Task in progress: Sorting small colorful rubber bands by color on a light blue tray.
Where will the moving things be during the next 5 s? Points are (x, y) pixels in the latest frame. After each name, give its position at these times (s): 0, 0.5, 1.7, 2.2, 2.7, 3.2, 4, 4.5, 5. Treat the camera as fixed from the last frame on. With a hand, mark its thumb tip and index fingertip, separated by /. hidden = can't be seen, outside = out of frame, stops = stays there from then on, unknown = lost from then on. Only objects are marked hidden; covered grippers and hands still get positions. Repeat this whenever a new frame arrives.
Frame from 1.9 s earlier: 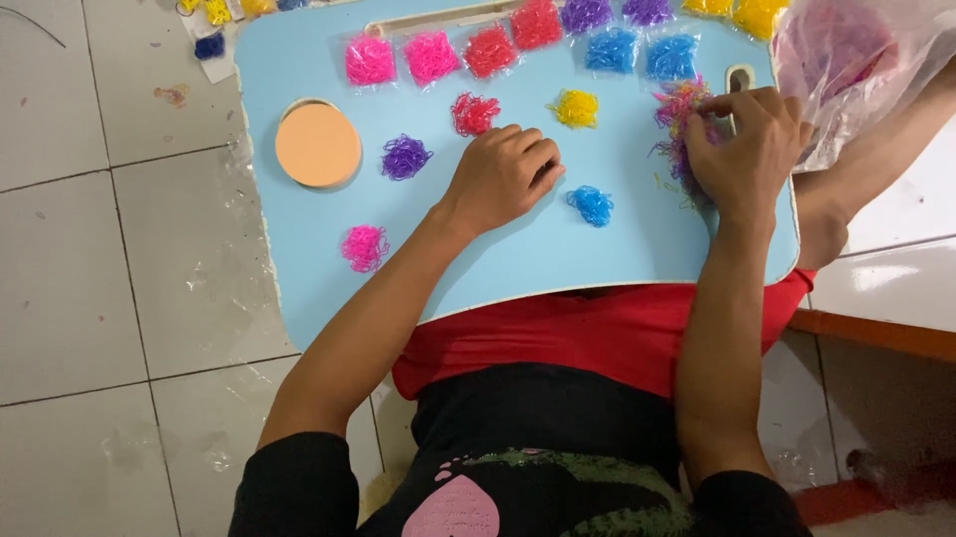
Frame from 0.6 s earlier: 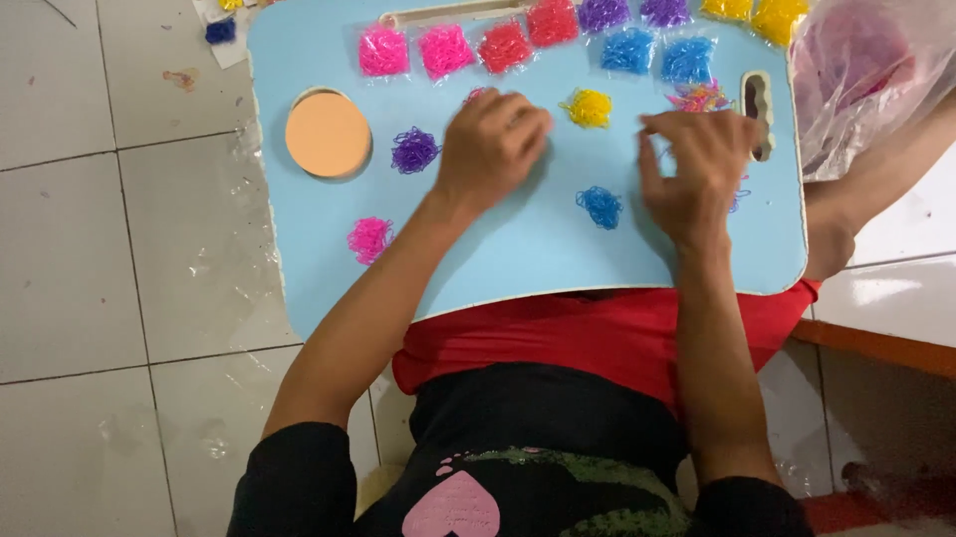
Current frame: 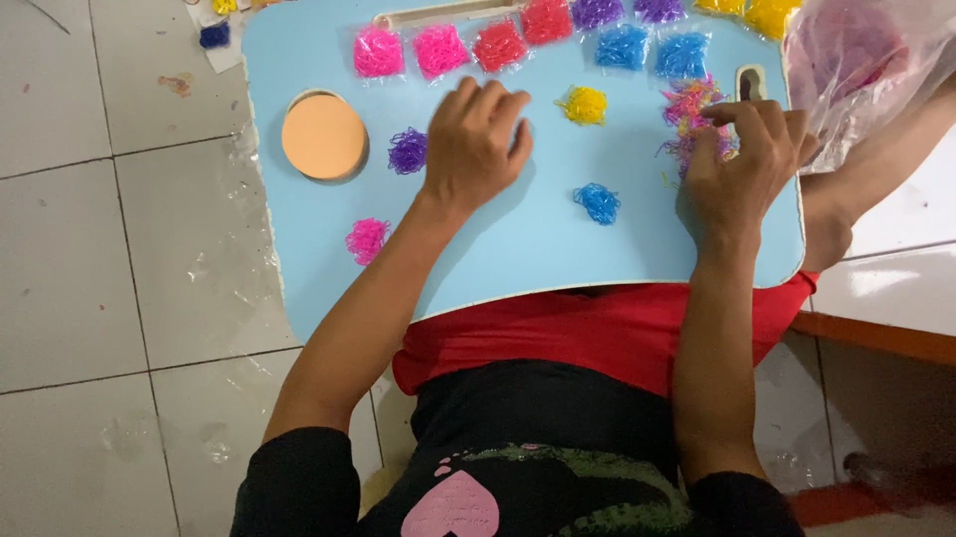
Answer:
left hand: (513, 111)/(521, 98) (548, 154)/(557, 150) (548, 160)/(559, 149) (548, 155)/(559, 147) (544, 155)/(556, 150) (573, 155)/(585, 111) (570, 157)/(579, 118) stops
right hand: (713, 132)/(704, 118) (694, 114)/(706, 106) (624, 116)/(622, 115) (710, 135)/(710, 122) (737, 214)/(734, 201) (733, 217)/(734, 200) (730, 211)/(733, 208) (743, 191)/(742, 167) (729, 215)/(730, 203)

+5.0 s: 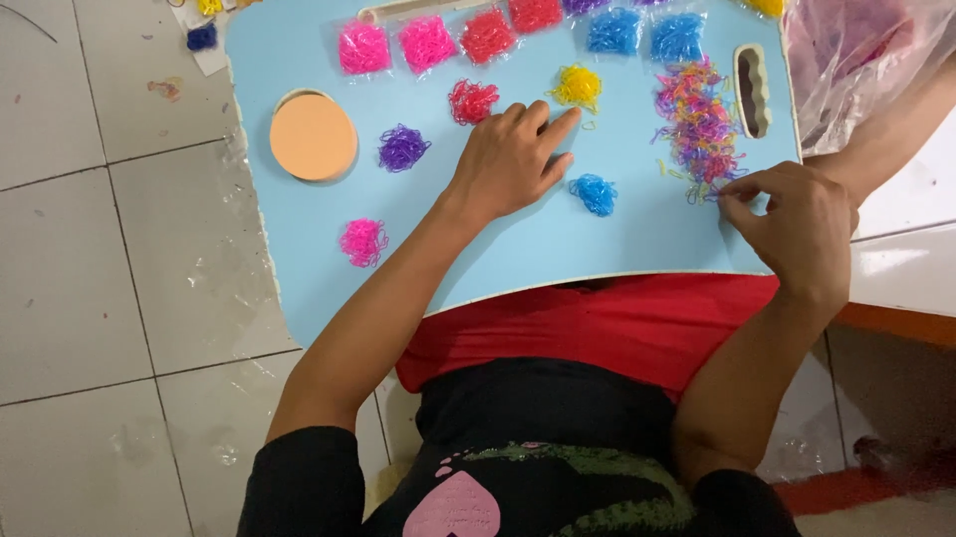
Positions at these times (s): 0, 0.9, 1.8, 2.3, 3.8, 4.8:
right hand: (730, 202)/(731, 189) (681, 184)/(685, 175) (669, 186)/(669, 151) (643, 192)/(646, 165) (615, 159)/(612, 154) (711, 146)/(700, 122)

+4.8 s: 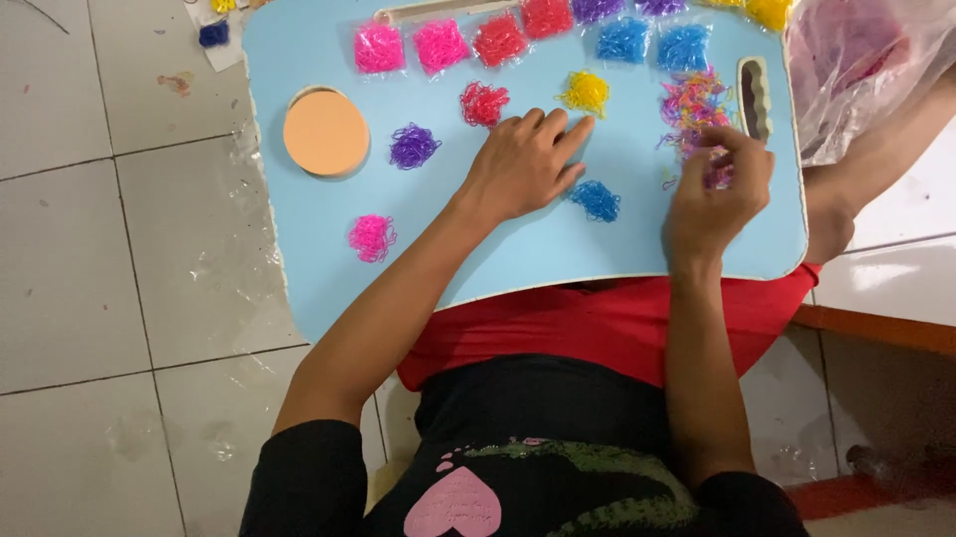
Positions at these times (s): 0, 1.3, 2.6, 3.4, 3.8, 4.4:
left hand: (579, 159)/(592, 119) (576, 160)/(583, 119) (413, 137)/(416, 134) (355, 231)/(349, 211) (502, 211)/(516, 191) (537, 172)/(533, 164)
right hand: (711, 153)/(701, 129) (646, 88)/(648, 84) (665, 76)/(663, 76) (683, 75)/(672, 61) (681, 108)/(657, 102) (652, 138)/(640, 132)

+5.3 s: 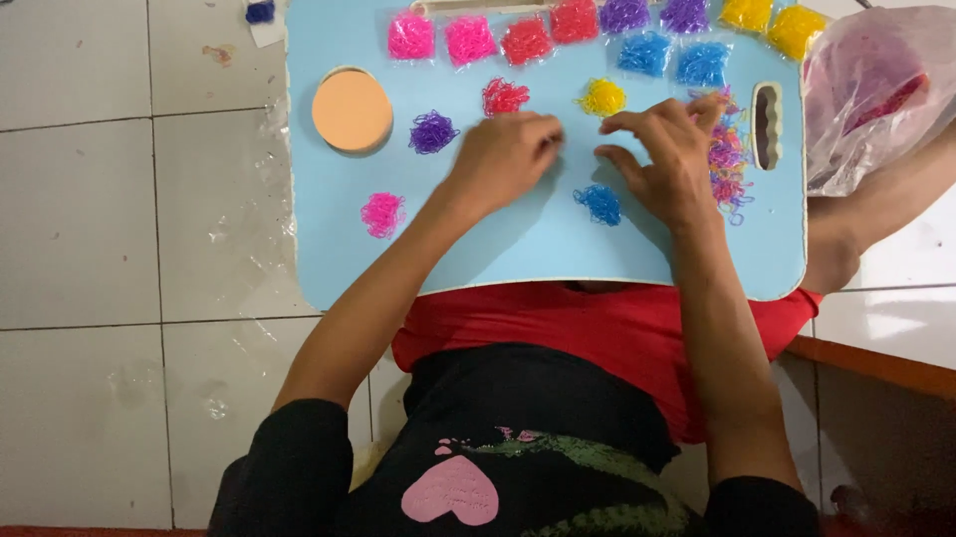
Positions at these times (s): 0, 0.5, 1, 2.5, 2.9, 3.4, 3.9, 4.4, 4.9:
left hand: (551, 143)/(551, 145) (435, 121)/(435, 112) (577, 156)/(580, 158) (587, 130)/(590, 129) (496, 84)/(512, 85) (578, 144)/(581, 151) (571, 148)/(578, 158) (574, 151)/(579, 159) (577, 159)/(581, 152)
right hand: (595, 144)/(608, 127) (718, 91)/(706, 89) (692, 118)/(685, 113) (622, 138)/(617, 126) (735, 146)/(730, 134) (728, 143)/(734, 134) (720, 145)/(730, 144) (717, 139)/(723, 136) (628, 89)/(621, 87)

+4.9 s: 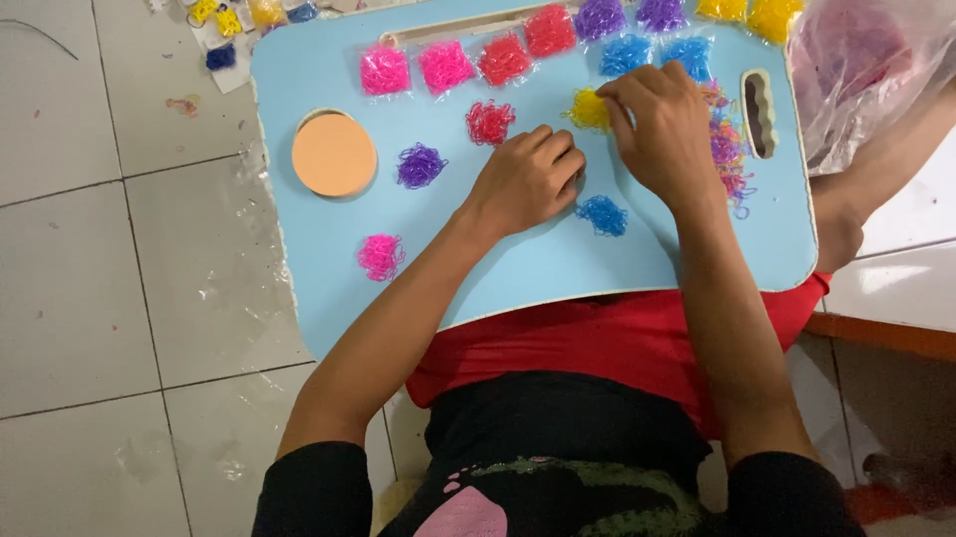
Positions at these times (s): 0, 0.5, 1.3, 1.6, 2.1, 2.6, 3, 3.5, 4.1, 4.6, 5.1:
right hand: (613, 97)/(606, 95) (567, 119)/(579, 85) (605, 130)/(605, 84) (567, 135)/(558, 103) (568, 124)/(565, 106) (615, 116)/(606, 79) (774, 185)/(778, 169) (705, 219)/(719, 201) (720, 210)/(729, 208) (689, 201)/(684, 201) (602, 230)/(622, 183)

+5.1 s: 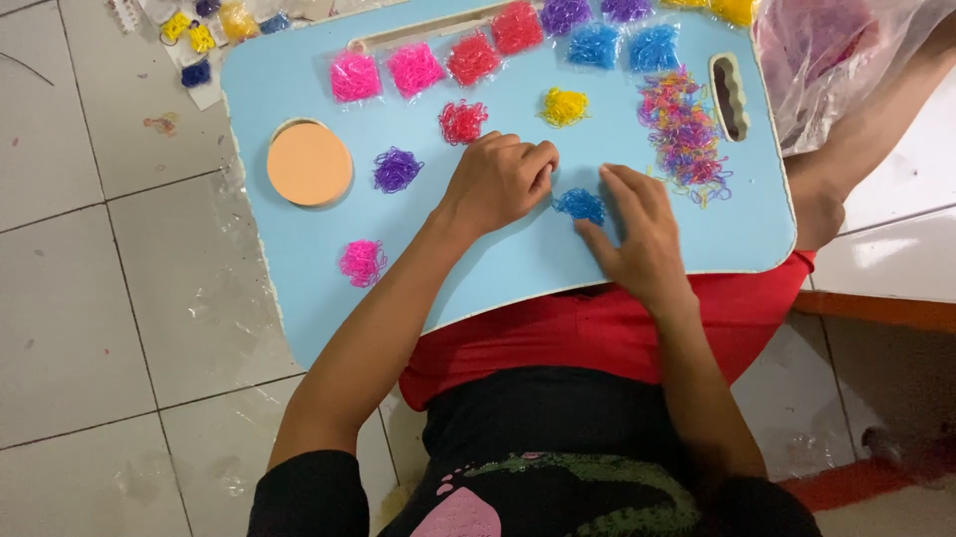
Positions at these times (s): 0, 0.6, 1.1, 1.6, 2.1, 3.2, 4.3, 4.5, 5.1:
left hand: (546, 160)/(542, 166) (541, 153)/(549, 137) (538, 154)/(551, 139) (529, 195)/(541, 192) (530, 194)/(541, 187) (532, 194)/(542, 187) (528, 195)/(540, 190) stops
right hand: (580, 219)/(596, 171) (554, 204)/(563, 204) (558, 198)/(571, 192) (562, 196)/(572, 184) (560, 201)/(568, 203) (624, 196)/(639, 165) (686, 146)/(693, 129) (712, 85)/(705, 64) (641, 81)/(642, 79)

